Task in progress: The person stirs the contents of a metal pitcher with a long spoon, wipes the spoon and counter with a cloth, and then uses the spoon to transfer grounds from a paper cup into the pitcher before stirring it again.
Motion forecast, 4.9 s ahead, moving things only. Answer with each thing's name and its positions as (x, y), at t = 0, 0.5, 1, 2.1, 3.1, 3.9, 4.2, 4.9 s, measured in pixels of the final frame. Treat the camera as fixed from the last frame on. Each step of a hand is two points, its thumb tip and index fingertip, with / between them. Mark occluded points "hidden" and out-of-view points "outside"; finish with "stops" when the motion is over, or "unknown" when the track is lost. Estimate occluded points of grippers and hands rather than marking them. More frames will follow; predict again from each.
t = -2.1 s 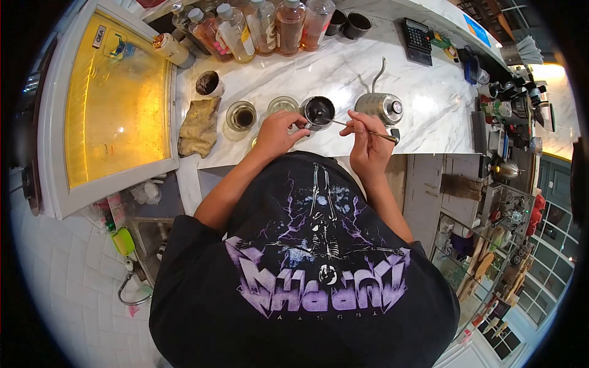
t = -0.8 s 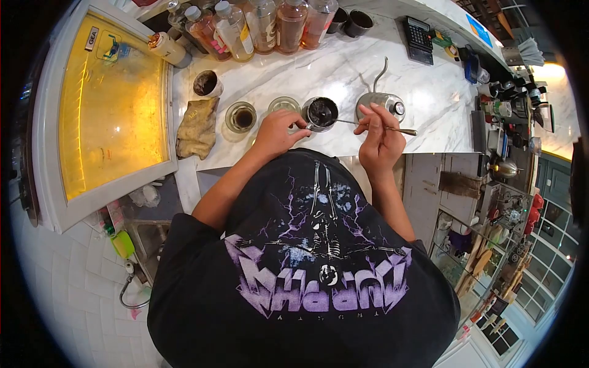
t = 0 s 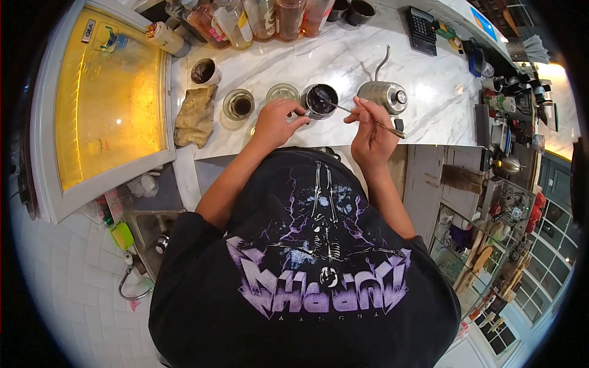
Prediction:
long metal spoon: (361, 116) (361, 126) (360, 129) (361, 131) (367, 119) (382, 111) (378, 113) (373, 120)
left hand: (308, 122)/(300, 113) (309, 121)/(301, 114) (309, 122)/(301, 114) (309, 122)/(301, 114) (307, 113)/(309, 117) stops
right hand: (361, 110)/(361, 99) (365, 122)/(364, 111) (362, 126)/(363, 114) (359, 126)/(361, 117) (371, 118)/(371, 107) (393, 111)/(394, 96) (390, 111)/(391, 98) (389, 120)/(388, 104)

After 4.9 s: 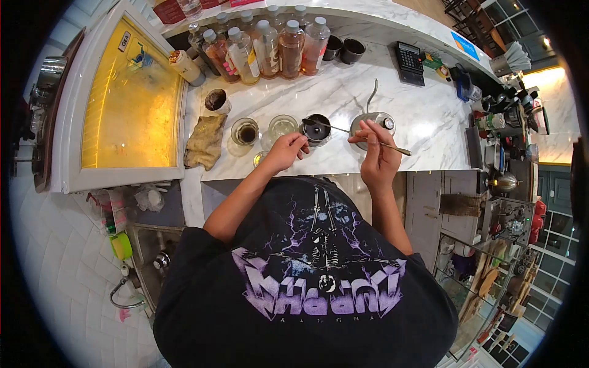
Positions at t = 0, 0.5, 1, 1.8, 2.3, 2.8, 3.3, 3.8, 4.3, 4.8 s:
long metal spoon: (356, 135) (362, 124) (381, 136) (363, 133) (357, 142) (361, 132) (363, 133) (360, 129) stops
right hand: (369, 135)/(368, 121) (377, 125)/(374, 110) (397, 134)/(395, 122) (374, 132)/(372, 122) (356, 139)/(356, 128) (360, 130)/(359, 124) (357, 132)/(360, 122) (355, 129)/(356, 117) (359, 128)/(355, 116) (361, 128)/(353, 117)

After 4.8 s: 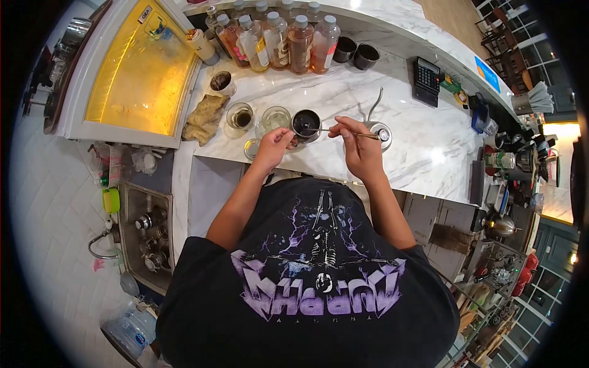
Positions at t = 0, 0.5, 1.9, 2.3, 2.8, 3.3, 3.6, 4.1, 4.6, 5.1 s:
long metal spoon: (341, 132) (338, 126) (334, 116) (341, 121) (336, 112) (329, 114) (341, 118) (339, 113) (335, 115) (346, 121)
right hand: (342, 130)/(336, 118) (336, 127)/(335, 115) (334, 108)/(329, 97) (346, 113)/(345, 102) (340, 108)/(338, 98) (329, 106)/(328, 96) (346, 110)/(345, 100) (345, 107)/(344, 97) (335, 110)/(333, 100) (352, 116)/(352, 106)

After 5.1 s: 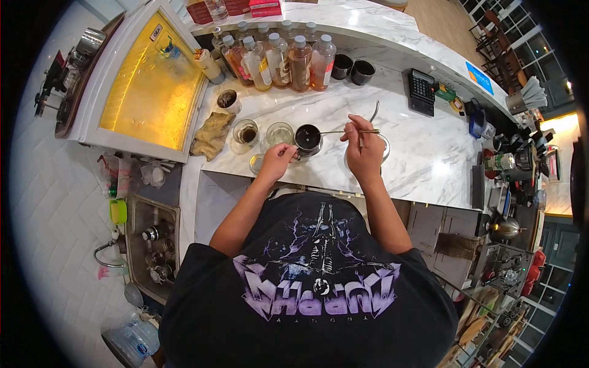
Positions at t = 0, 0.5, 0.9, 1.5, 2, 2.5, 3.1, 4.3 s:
long metal spoon: (343, 132) (330, 143) (332, 122) (333, 116) (321, 127) (324, 136) stops
right hand: (348, 127)/(348, 117) (326, 135)/(327, 126) (332, 110)/(328, 109) (339, 112)/(338, 106) (321, 121)/(320, 114) (326, 127)/(327, 119) stops

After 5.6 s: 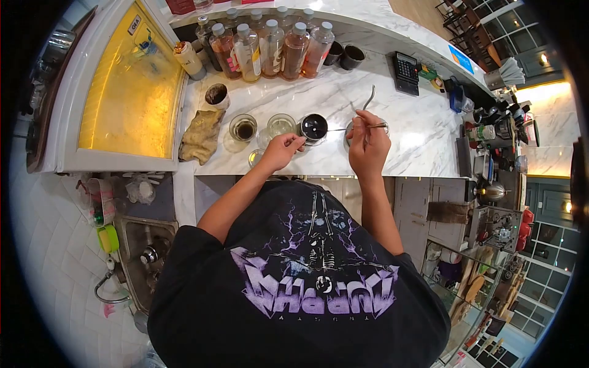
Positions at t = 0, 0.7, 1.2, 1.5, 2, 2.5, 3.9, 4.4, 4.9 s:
long metal spoon: (350, 129) (358, 119) (350, 124) (351, 123) (349, 121) (359, 127) (366, 133) (298, 113) (258, 113)
left hand: (303, 140)/(303, 146) (303, 140)/(302, 146) (303, 140)/(301, 143) (303, 140)/(300, 143) (303, 140)/(300, 142) (303, 141)/(299, 142) (279, 168)/(277, 166) (235, 165)/(233, 164) (215, 154)/(214, 153)
right hand: (356, 120)/(357, 112) (370, 115)/(370, 107) (356, 119)/(357, 112) (359, 116)/(361, 109) (354, 113)/(356, 105) (369, 122)/(372, 116) (399, 136)/(397, 129) (335, 102)/(332, 92) (275, 98)/(272, 87)

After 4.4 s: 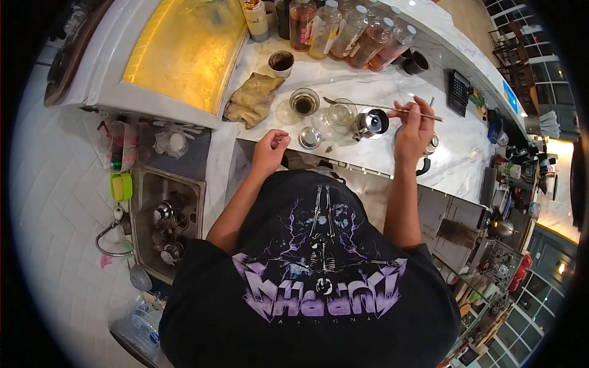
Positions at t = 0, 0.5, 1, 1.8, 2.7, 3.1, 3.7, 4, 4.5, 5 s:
long metal spoon: (383, 108) (337, 94) (332, 87) (338, 82) (316, 75) (312, 71) stops
stained tan cloth: (252, 98) (252, 98) (252, 98) (254, 97) (256, 106) (255, 106) (255, 105) (258, 103) (272, 120) (339, 188)
left hand: (289, 138)/(286, 136) (269, 121)/(267, 120) (258, 119)/(257, 118) (263, 117)/(258, 100) (266, 124)/(260, 111) (266, 125)/(260, 111) (265, 123)/(260, 110) (262, 114)/(258, 104) (267, 137)/(259, 126) (339, 195)/(339, 173)
right hand: (414, 107)/(413, 97) (354, 84)/(352, 72) (342, 72)/(342, 69) (335, 78)/(341, 75) (312, 72)/(312, 70) (305, 72)/(308, 74) (310, 73)/(317, 69) (342, 81)/(348, 72) (360, 148)/(373, 131) (336, 207)/(353, 173)

